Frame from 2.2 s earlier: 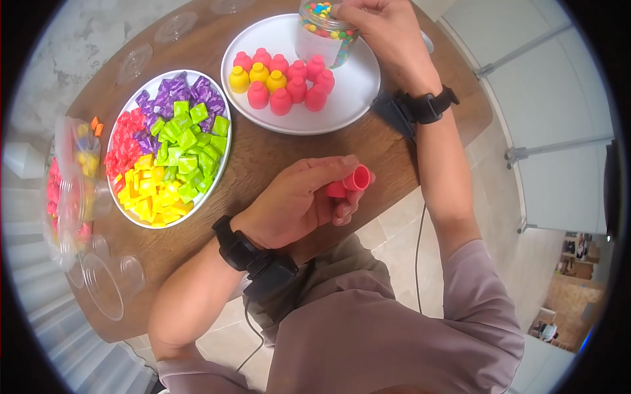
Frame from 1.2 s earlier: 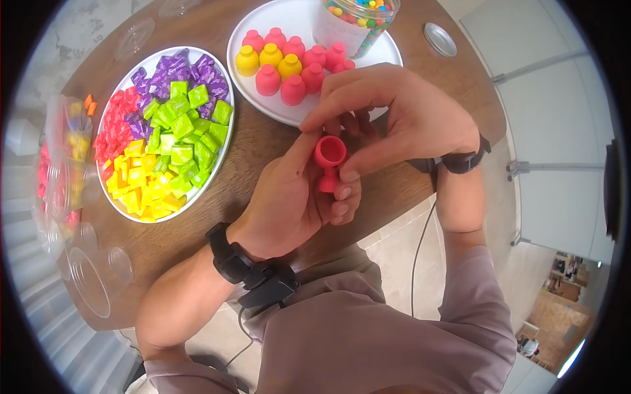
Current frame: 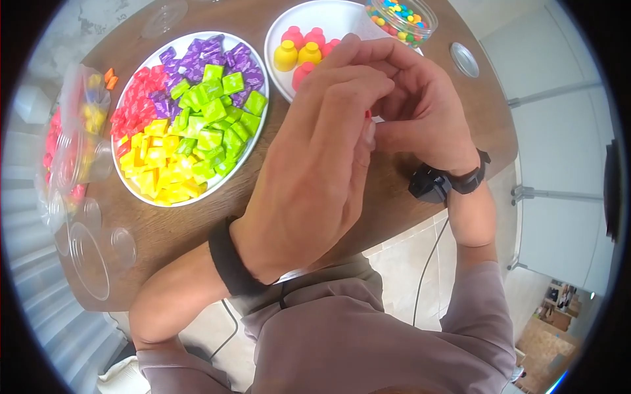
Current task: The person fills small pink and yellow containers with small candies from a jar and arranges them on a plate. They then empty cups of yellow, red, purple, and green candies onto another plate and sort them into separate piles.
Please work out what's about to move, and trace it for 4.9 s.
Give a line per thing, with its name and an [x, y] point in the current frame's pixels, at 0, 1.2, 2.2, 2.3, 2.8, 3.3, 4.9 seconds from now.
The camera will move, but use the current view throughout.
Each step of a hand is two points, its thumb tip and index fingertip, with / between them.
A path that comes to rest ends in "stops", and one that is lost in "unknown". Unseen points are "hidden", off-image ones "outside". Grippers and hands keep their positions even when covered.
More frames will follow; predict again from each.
small pink container: hidden hidden [400, 100] [460, 58] [435, 58] [418, 80] hidden
left hand: [362, 117]/[389, 82] [360, 100]/[376, 77] [380, 136]/[392, 61] [397, 175]/[421, 108] [344, 365]/[348, 361] [364, 368]/[364, 364] unknown
right hand: [360, 135]/[338, 50] [357, 139]/[338, 48] [420, 92]/[378, 28] [474, 49]/[442, 8] [436, 47]/[438, 37] [420, 74]/[424, 58] unknown

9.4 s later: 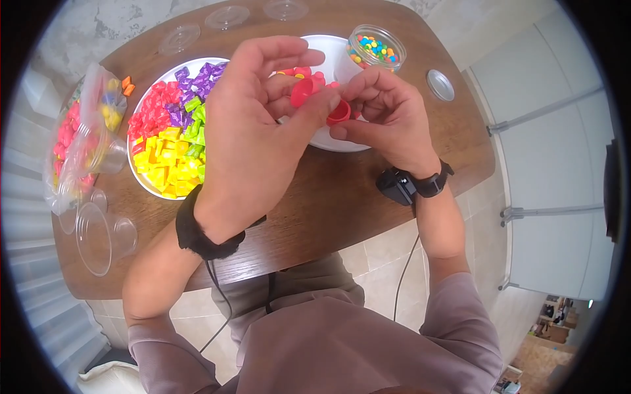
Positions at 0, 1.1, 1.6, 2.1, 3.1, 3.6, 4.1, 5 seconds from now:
small pink container: [338, 110] [340, 101] [340, 102] [331, 110] [336, 111] [352, 132] [357, 121] [365, 102]
left hand: [319, 87]/[300, 37] [326, 105]/[340, 71] [323, 111]/[347, 79] [328, 117]/[344, 95] [342, 125]/[356, 103] [352, 150]/[362, 115] [402, 217]/[401, 107] [156, 363]/[137, 383]

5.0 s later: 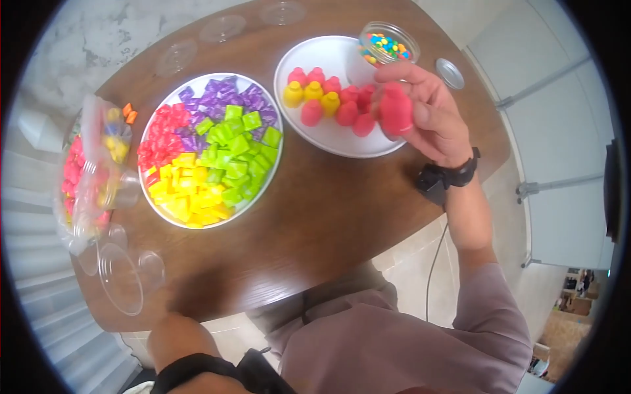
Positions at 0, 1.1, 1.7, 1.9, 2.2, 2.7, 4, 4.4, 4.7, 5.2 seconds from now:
small pink container: hidden hidden hidden hidden hidden [407, 101] [407, 101] [427, 84] [452, 65] [432, 86]
small pink container: [394, 109] [361, 102] [369, 101] [391, 96] [417, 93] [473, 62] [423, 87] stops
right hand: [418, 110]/[373, 72] [409, 99]/[381, 75] [416, 98]/[388, 69] [416, 92]/[386, 62] [437, 100]/[401, 54] [488, 62]/[470, 34] [430, 88]/[431, 73] [423, 91]/[422, 88] [442, 66]/[446, 70] [436, 77]/[442, 81]

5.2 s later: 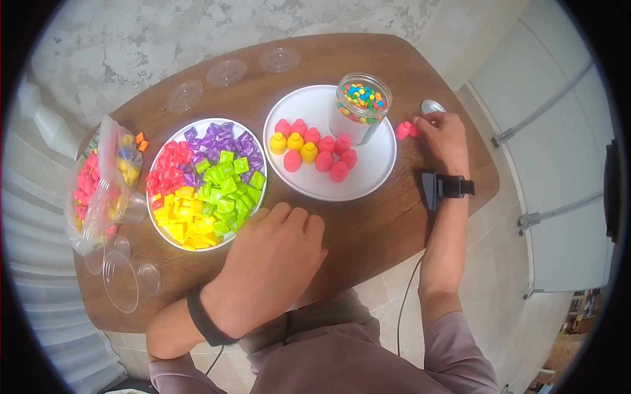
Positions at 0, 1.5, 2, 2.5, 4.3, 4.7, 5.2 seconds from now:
left hand: [317, 255]/[311, 228] [434, 306]/[450, 289] [406, 321]/[406, 312] [387, 303]/[387, 297] [333, 283]/[334, 281] [303, 271]/[308, 265] [309, 277]/[311, 269]
right hand: [417, 121]/[424, 123] [484, 197]/[474, 205] [415, 263]/[412, 263] [364, 283]/[361, 277] [351, 281]/[345, 276] [288, 336]/[290, 316] [311, 328]/[307, 313]

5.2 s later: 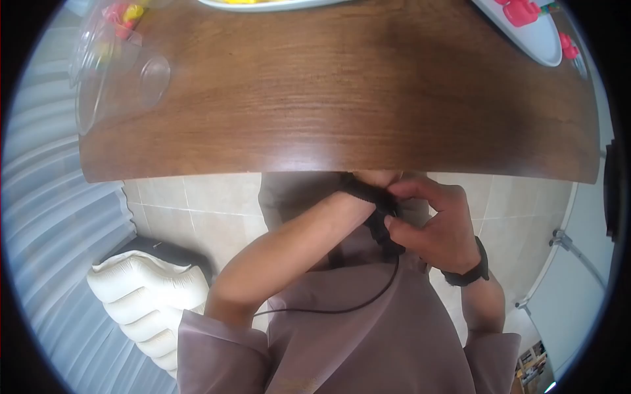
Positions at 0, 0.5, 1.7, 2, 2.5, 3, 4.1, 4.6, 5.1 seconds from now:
small pink container: [522, 12] [522, 12] [522, 12] [522, 12] [522, 12] [522, 12] [519, 9] [518, 48] [484, 48]
left hand: [406, 142]/[411, 133] [409, 152]/[417, 147] [408, 170]/[412, 172] [408, 171]/[415, 173] [403, 146]/[405, 145] [431, 248]/[433, 238] [510, 61]/[501, 62] [526, 70]/[514, 39] [514, 54]/[499, 66]
right hand: [392, 221]/[395, 195] [388, 243]/[392, 210] [382, 264]/[393, 228] [381, 264]/[390, 232] [349, 259]/[367, 246] unknown

